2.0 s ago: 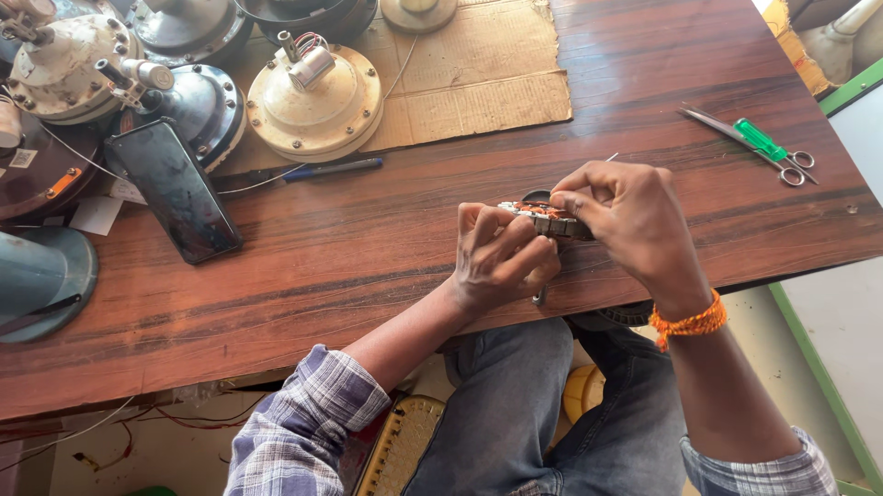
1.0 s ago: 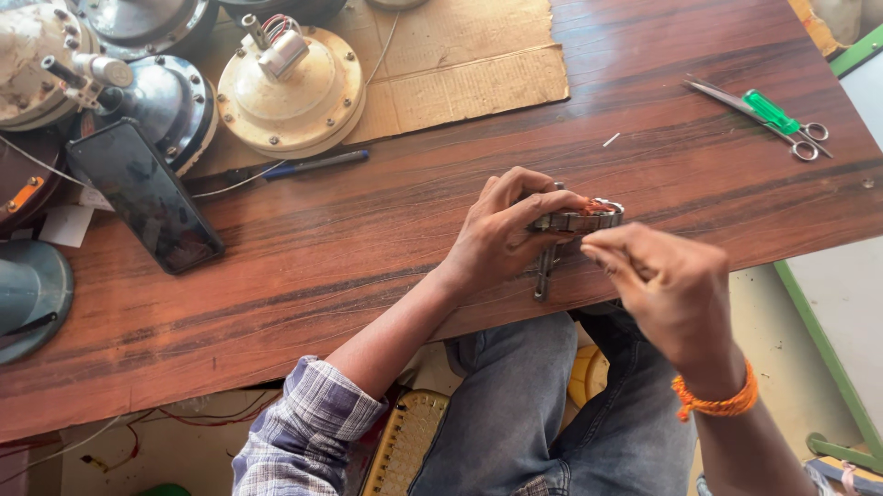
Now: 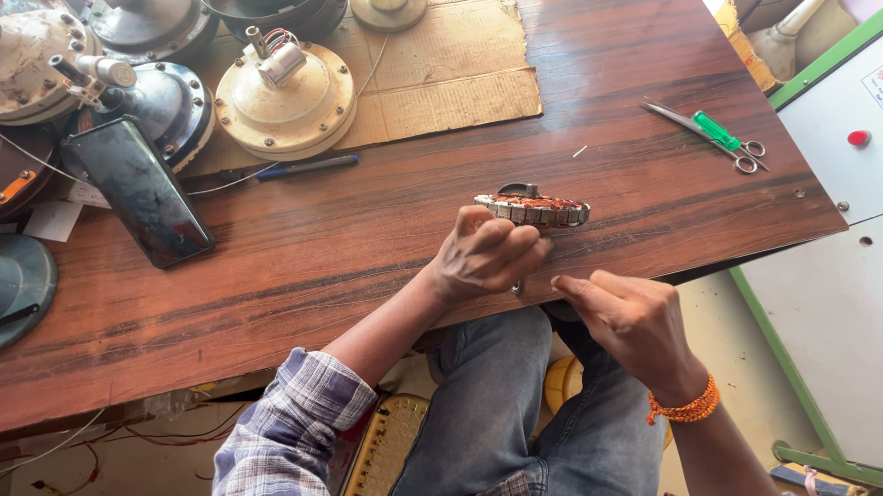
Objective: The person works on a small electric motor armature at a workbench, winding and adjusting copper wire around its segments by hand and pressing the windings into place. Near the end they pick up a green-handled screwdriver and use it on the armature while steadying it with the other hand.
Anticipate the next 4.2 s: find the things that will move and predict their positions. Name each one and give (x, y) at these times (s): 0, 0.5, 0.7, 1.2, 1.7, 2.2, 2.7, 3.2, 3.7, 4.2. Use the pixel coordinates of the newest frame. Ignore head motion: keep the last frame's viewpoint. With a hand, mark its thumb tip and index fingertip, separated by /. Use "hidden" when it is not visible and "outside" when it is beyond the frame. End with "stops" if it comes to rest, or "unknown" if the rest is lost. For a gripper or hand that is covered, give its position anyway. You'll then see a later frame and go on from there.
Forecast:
left hand: (544, 252)/(542, 244) (517, 232)/(508, 235) (507, 230)/(495, 229) (537, 238)/(541, 184) (546, 237)/(556, 193) (538, 236)/(554, 192) (542, 248)/(549, 242) (549, 237)/(526, 241) (520, 226)/(523, 211) (543, 233)/(544, 176)
right hand: (570, 293)/(562, 280) (529, 182)/(528, 179) (524, 180)/(522, 178) (566, 186)/(564, 184) (556, 244)/(556, 236) (534, 253)/(529, 247) (559, 288)/(551, 279) (551, 208)/(556, 203) (537, 181)/(537, 181) (579, 229)/(582, 220)

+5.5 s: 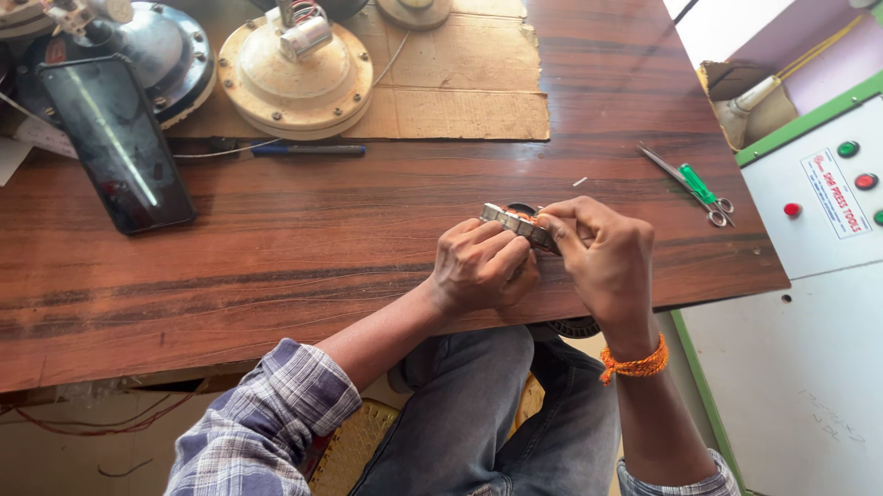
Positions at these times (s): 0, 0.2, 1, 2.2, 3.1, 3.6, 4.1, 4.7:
copper-wound motor armature on shaft: (526, 227) (527, 226) (550, 231) (553, 242) (540, 243) (523, 235) (555, 245) (551, 234)
left hand: (523, 249)/(508, 261) (519, 243)/(503, 257) (549, 247)/(572, 221) (528, 277)/(563, 273) (543, 269)/(535, 275) (521, 249)/(515, 272) (558, 265)/(573, 226) (549, 254)/(576, 209)
right hand: (549, 217)/(547, 209) (550, 200)/(548, 199) (570, 258)/(571, 246) (555, 299)/(555, 283) (579, 260)/(579, 251) (547, 207)/(546, 204) (586, 207)/(586, 206) (571, 260)/(567, 248)

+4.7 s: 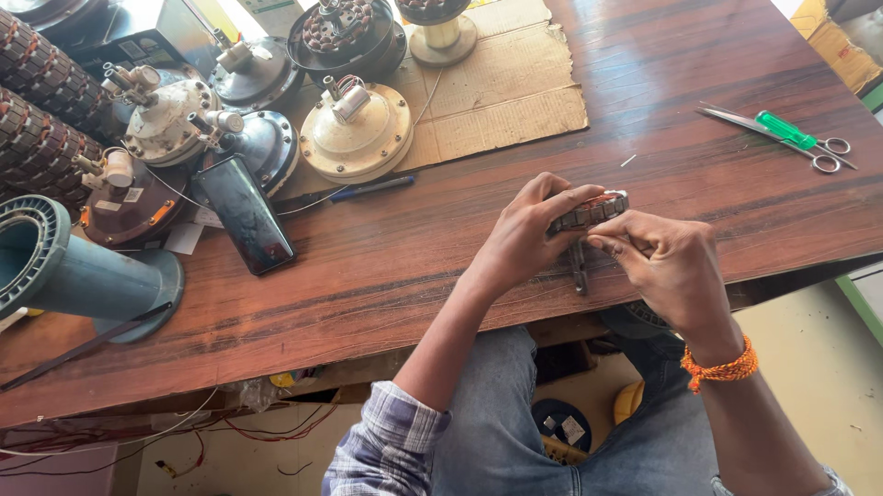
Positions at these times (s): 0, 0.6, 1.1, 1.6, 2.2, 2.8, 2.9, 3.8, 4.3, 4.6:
left hand: (586, 235)/(601, 185) (585, 237)/(615, 188) (578, 250)/(610, 234) (575, 241)/(570, 240) (574, 232)/(571, 234) (595, 230)/(605, 189) (595, 229)/(603, 191) (582, 239)/(577, 237) (578, 226)/(578, 239) (602, 232)/(598, 198)
right hand: (601, 236)/(595, 225) (606, 253)/(590, 235) (593, 285)/(588, 279) (619, 241)/(621, 230) (604, 164)/(610, 161) (654, 236)/(653, 236) (630, 255)/(630, 254) (624, 252)/(624, 242) (583, 172)/(588, 171) (651, 162)/(655, 164)

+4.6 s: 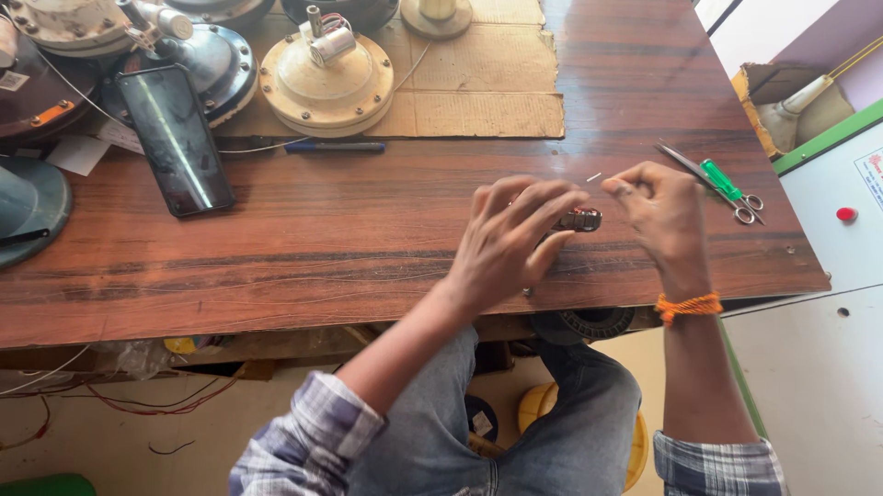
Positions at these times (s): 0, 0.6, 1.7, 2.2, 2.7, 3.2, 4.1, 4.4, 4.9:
copper-wound motor armature on shaft: (559, 220) (557, 220) (556, 221) (545, 216) (540, 215) (557, 221) (557, 220) (546, 217) (538, 217)
left hand: (567, 238)/(571, 205) (567, 240)/(580, 205) (546, 247)/(581, 227) (548, 249)/(533, 252) (542, 233)/(540, 242) (562, 240)/(582, 195) (537, 251)/(571, 238) (545, 256)/(547, 251) (541, 233)/(537, 244)
right hand: (612, 183)/(614, 186) (589, 277)/(585, 277) (542, 298)/(547, 293) (598, 275)/(599, 267) (558, 175)/(561, 173) (620, 199)/(621, 196) (558, 275)/(556, 263) (589, 278)/(584, 264) (557, 190)/(559, 183)

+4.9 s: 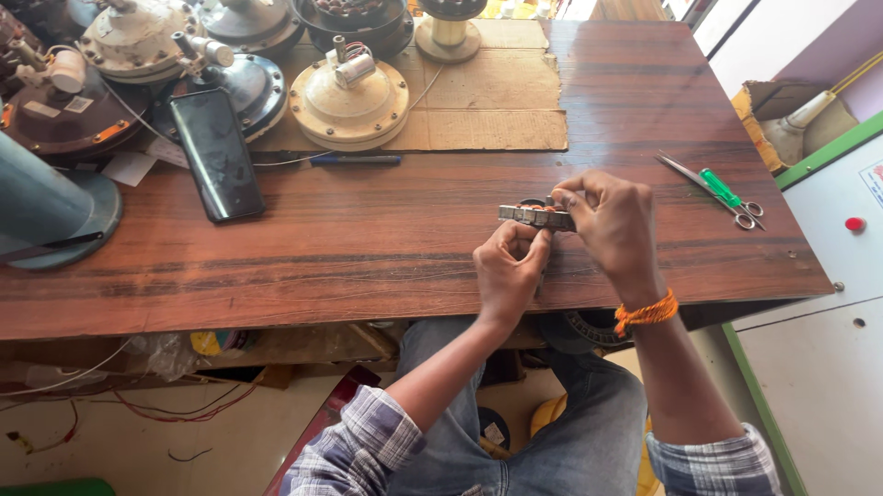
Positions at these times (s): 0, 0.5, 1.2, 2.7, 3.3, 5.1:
left hand: (545, 233)/(542, 243) (572, 238)/(591, 178) (547, 241)/(574, 223) (555, 233)/(546, 230) (565, 237)/(580, 198) (599, 368)/(597, 364)
right hand: (559, 192)/(561, 186) (597, 196)/(597, 194) (567, 247)/(562, 233) (565, 186)/(570, 185) (581, 239)/(575, 231) (645, 424)/(637, 412)

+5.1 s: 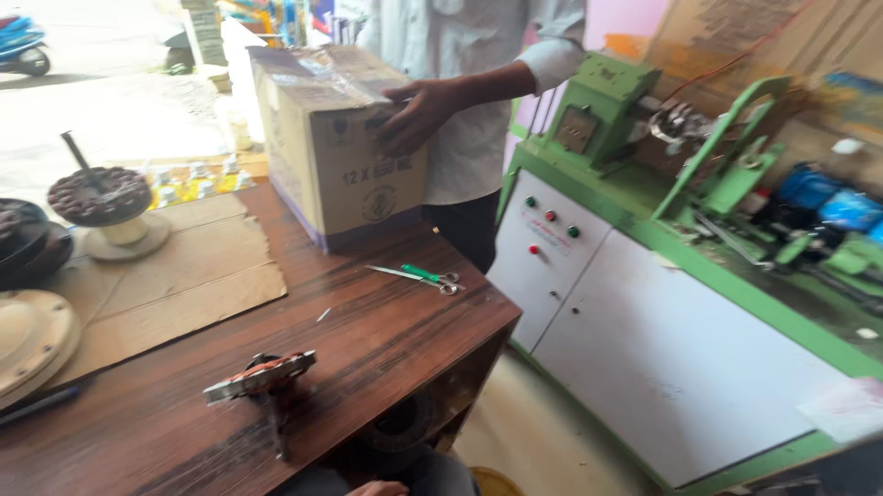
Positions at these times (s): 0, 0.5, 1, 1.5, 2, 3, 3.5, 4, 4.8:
copper-wound motor armature on shaft: (261, 378) (261, 378) (261, 378) (261, 378) (261, 378) (261, 378) (261, 378) (261, 378) (277, 369)
green-handled screwdriver: (426, 276) (426, 276) (426, 276) (426, 276) (426, 276) (426, 276) (411, 275) (421, 269) (380, 381)
left hand: (407, 486)/(404, 483) outside outside outside outside outside outside outside (240, 401)/(227, 351)
right hand: outside outside outside outside outside (415, 299)/(409, 294) (363, 272)/(365, 259) (387, 274)/(391, 265) (304, 385)/(321, 360)

